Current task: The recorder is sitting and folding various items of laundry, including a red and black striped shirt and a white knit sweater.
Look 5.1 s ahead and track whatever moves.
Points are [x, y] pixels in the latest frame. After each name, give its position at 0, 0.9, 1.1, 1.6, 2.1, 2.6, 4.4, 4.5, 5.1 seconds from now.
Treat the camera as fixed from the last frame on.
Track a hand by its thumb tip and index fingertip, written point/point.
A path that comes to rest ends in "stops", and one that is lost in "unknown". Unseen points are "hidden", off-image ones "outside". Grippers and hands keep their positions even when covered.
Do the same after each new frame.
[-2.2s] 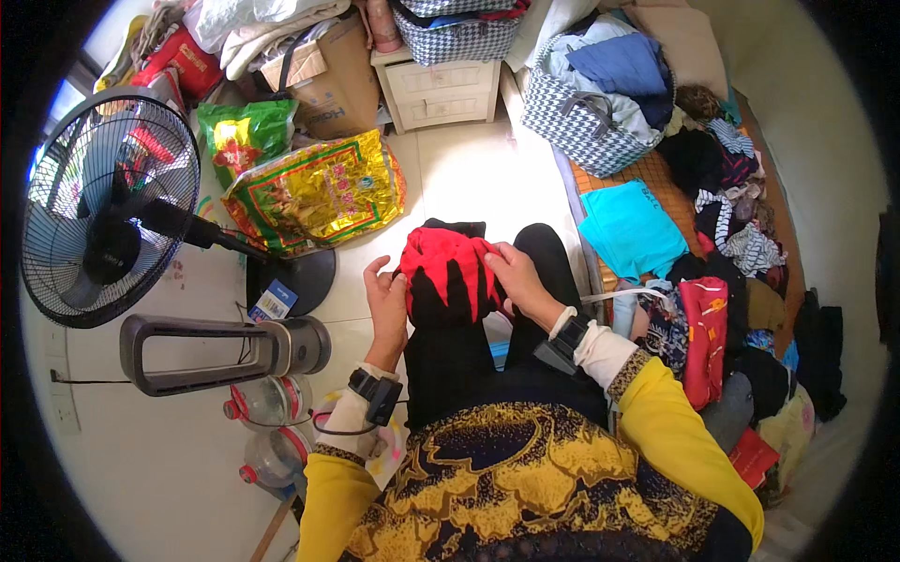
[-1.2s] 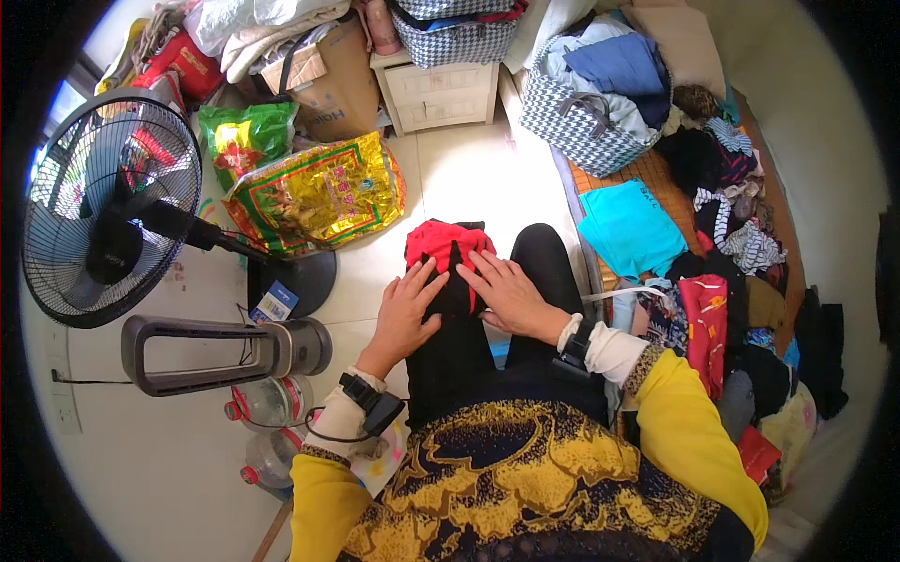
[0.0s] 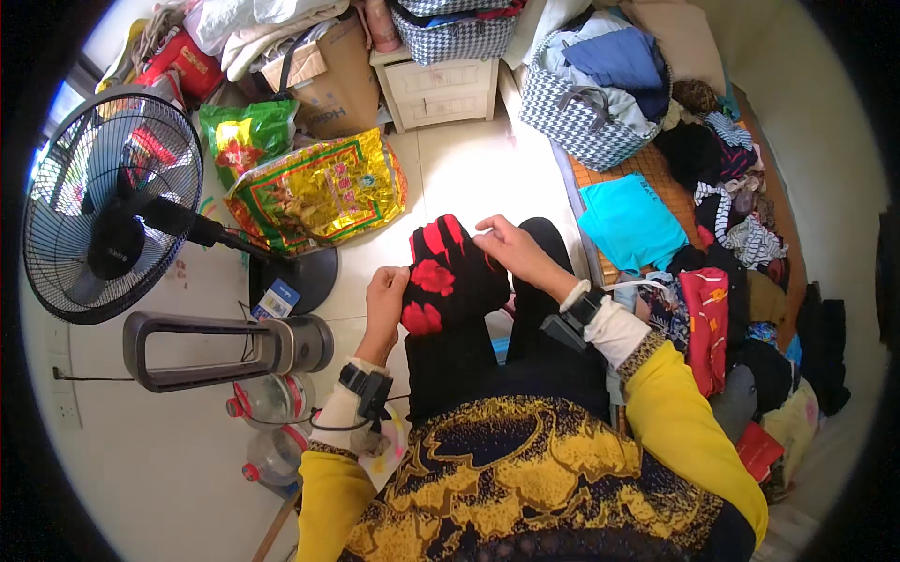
red and black striped shirt: [453, 275] [447, 275] [451, 271] [450, 270] [441, 271] [445, 269] [405, 245] [400, 242] [430, 253]
left hand: [406, 271]/[408, 276] [441, 327]/[414, 271] [450, 332]/[436, 266] [427, 319]/[431, 275] [411, 313]/[393, 284] [393, 291]/[394, 289] [385, 236]/[398, 226] [366, 223]/[389, 220] [385, 243]/[419, 229]
right hand: [477, 245]/[478, 235] [487, 316]/[459, 256] [491, 313]/[465, 255] [483, 306]/[460, 261] [488, 298]/[466, 252] [484, 279]/[503, 290] [520, 235]/[514, 227] [523, 229]/[516, 221] [477, 244]/[478, 204]

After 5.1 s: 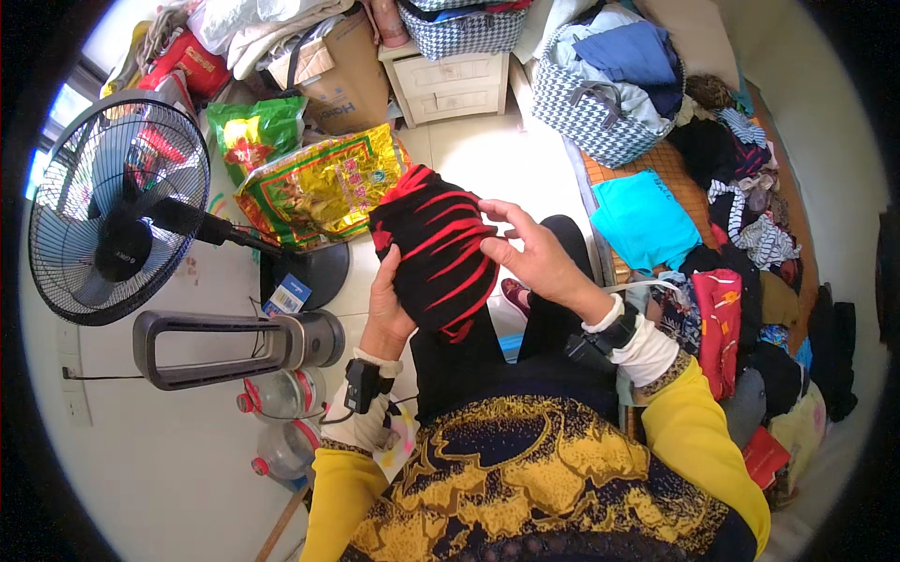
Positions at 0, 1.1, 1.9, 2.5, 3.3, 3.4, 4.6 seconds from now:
red and black striped shirt: [437, 253] [475, 259] [471, 250] [472, 256] [478, 250] [479, 246] [473, 57]
left hand: [392, 243]/[427, 228] [453, 258]/[465, 246] [450, 257]/[460, 237] [453, 261]/[459, 241] [459, 252]/[464, 231] [462, 247]/[465, 229] [384, 98]/[395, 104]
right hand: [485, 245]/[486, 203] [514, 212]/[480, 233] [518, 222]/[484, 228] [503, 233]/[490, 226] [489, 251]/[478, 233] [487, 249]/[478, 230] [487, 52]/[483, 50]

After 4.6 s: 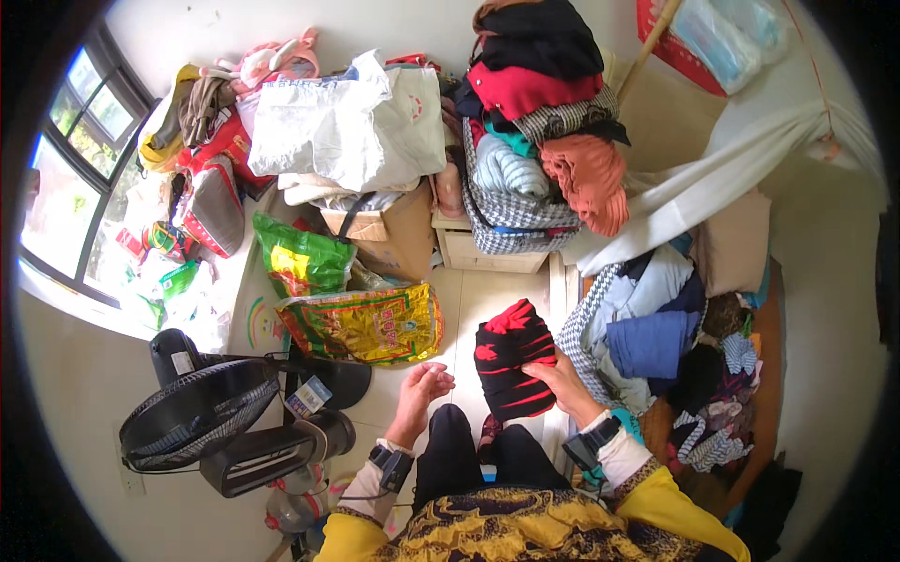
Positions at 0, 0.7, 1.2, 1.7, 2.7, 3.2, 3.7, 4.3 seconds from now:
red and black striped shirt: [515, 361] [480, 262] [488, 244] [496, 248] [498, 261] [495, 252] stops
left hand: [435, 366]/[442, 367] [429, 259]/[435, 262] [450, 226]/[454, 227] [480, 216]/[471, 216] [473, 222]/[466, 207] [474, 220]/[467, 218] [489, 243]/[476, 245] [488, 249]/[488, 257]
right hand: [527, 367]/[526, 348] [488, 265]/[490, 250] [496, 248]/[496, 235] [506, 254]/[506, 241] [509, 268]/[512, 254] [503, 259]/[509, 247] [514, 270]/[513, 248] [523, 259]/[522, 237]

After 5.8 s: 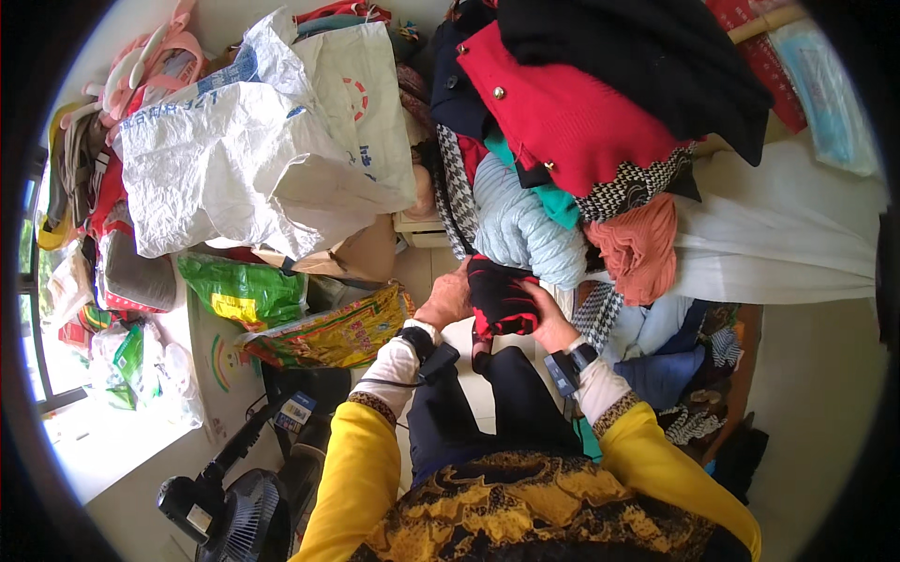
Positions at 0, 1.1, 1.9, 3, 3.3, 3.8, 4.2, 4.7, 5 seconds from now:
red and black striped shirt: [502, 296] [490, 271] [472, 273] [469, 255] [488, 266] [498, 279] [503, 286] [500, 282] [498, 274]
left hand: [483, 298]/[486, 274] [480, 288]/[481, 285] [470, 298]/[467, 297] [482, 302]/[478, 275] [465, 290]/[470, 268] [469, 278]/[472, 268] [475, 278]/[480, 268] [485, 284]/[475, 272] [485, 279]/[473, 273]
right hand: [517, 280]/[503, 281] [513, 275]/[507, 268] [478, 285]/[479, 266] [452, 292]/[460, 260] [479, 292]/[482, 259] [490, 279]/[479, 255] [490, 260]/[481, 247] [510, 319]/[503, 300] [504, 316]/[508, 282]

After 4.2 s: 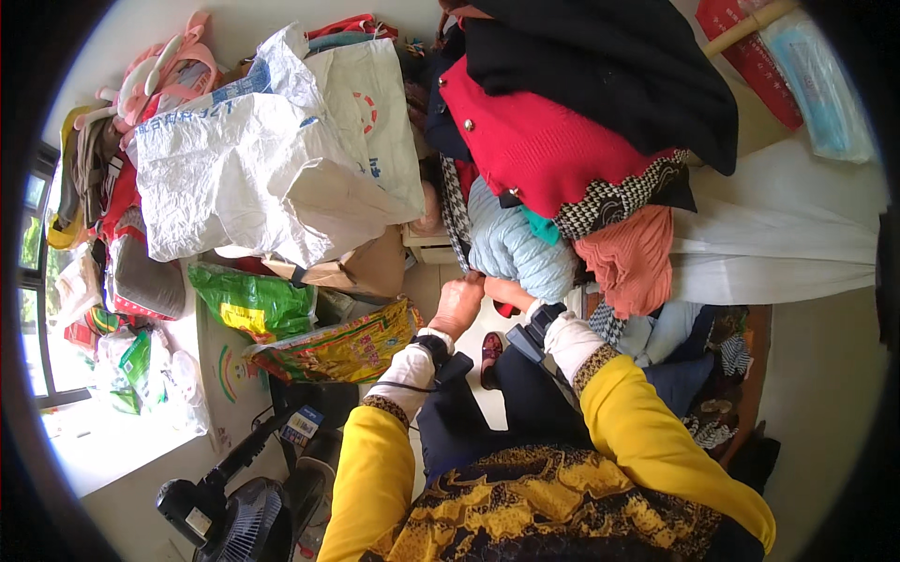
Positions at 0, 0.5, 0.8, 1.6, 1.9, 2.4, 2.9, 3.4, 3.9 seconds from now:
red and black striped shirt: [503, 302] [498, 296] [497, 289] [476, 291] [472, 292] [473, 286] stops
left hand: [475, 294]/[479, 284] [484, 299]/[474, 288] [484, 295]/[472, 289] [468, 314]/[476, 296] [469, 314]/[477, 297] [474, 307]/[480, 297] [474, 310]/[478, 290] [474, 308]/[477, 294] [465, 328]/[471, 303]
right hand: [489, 277]/[480, 265] [510, 332]/[502, 313] [504, 330]/[506, 296] [489, 312]/[493, 289] [489, 315]/[485, 290] [485, 290]/[488, 285] [489, 299]/[482, 280] [483, 288]/[482, 287] [480, 305]/[474, 283]

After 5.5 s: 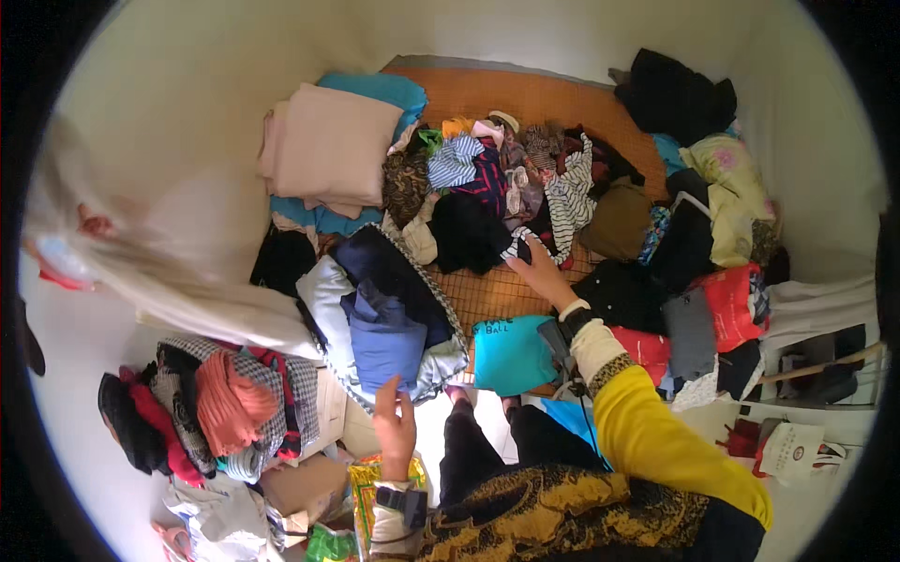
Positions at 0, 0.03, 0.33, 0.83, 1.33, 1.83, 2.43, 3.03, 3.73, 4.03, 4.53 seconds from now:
black and white striped garment: [568, 201] [568, 201] [568, 201] [568, 201] [568, 201] [568, 201] [568, 201] [565, 215] [560, 307] [541, 299] hidden
navy and pink striped garment: [487, 180] [487, 180] [487, 180] [487, 180] [487, 180] [487, 204] [492, 218] [492, 218] hidden hidden hidden
red floral garment: hidden hidden hidden [525, 170] [525, 170] [525, 170] [525, 170] [526, 211] [499, 326] [483, 292] [483, 292]
brown striped garment: [543, 143] [543, 143] [543, 143] [543, 143] [543, 143] [543, 143] [543, 143] [533, 167] [525, 282] [518, 235] hidden
black and rust garment: [605, 160] [605, 160] [605, 160] [605, 160] [605, 160] [605, 160] [605, 160] [586, 178] [556, 233] [540, 200] [540, 200]
left hand: [404, 399]/[399, 381] [401, 389]/[397, 370] [378, 338]/[376, 321] [379, 325]/[378, 319] [385, 301]/[387, 300] [421, 243]/[400, 223] [430, 257]/[412, 235] [427, 285]/[415, 267] [442, 287]/[434, 269] [440, 290]/[431, 272] [436, 292]/[428, 276]
right hand: [510, 265]/[525, 239] [508, 254]/[524, 230] [504, 235]/[531, 216] [502, 207]/[532, 183] [496, 213]/[521, 185] [498, 251]/[503, 238] [545, 193]/[577, 175] [534, 219]/[540, 217] [525, 354]/[534, 354] [482, 275]/[495, 274] [409, 211]/[402, 171]

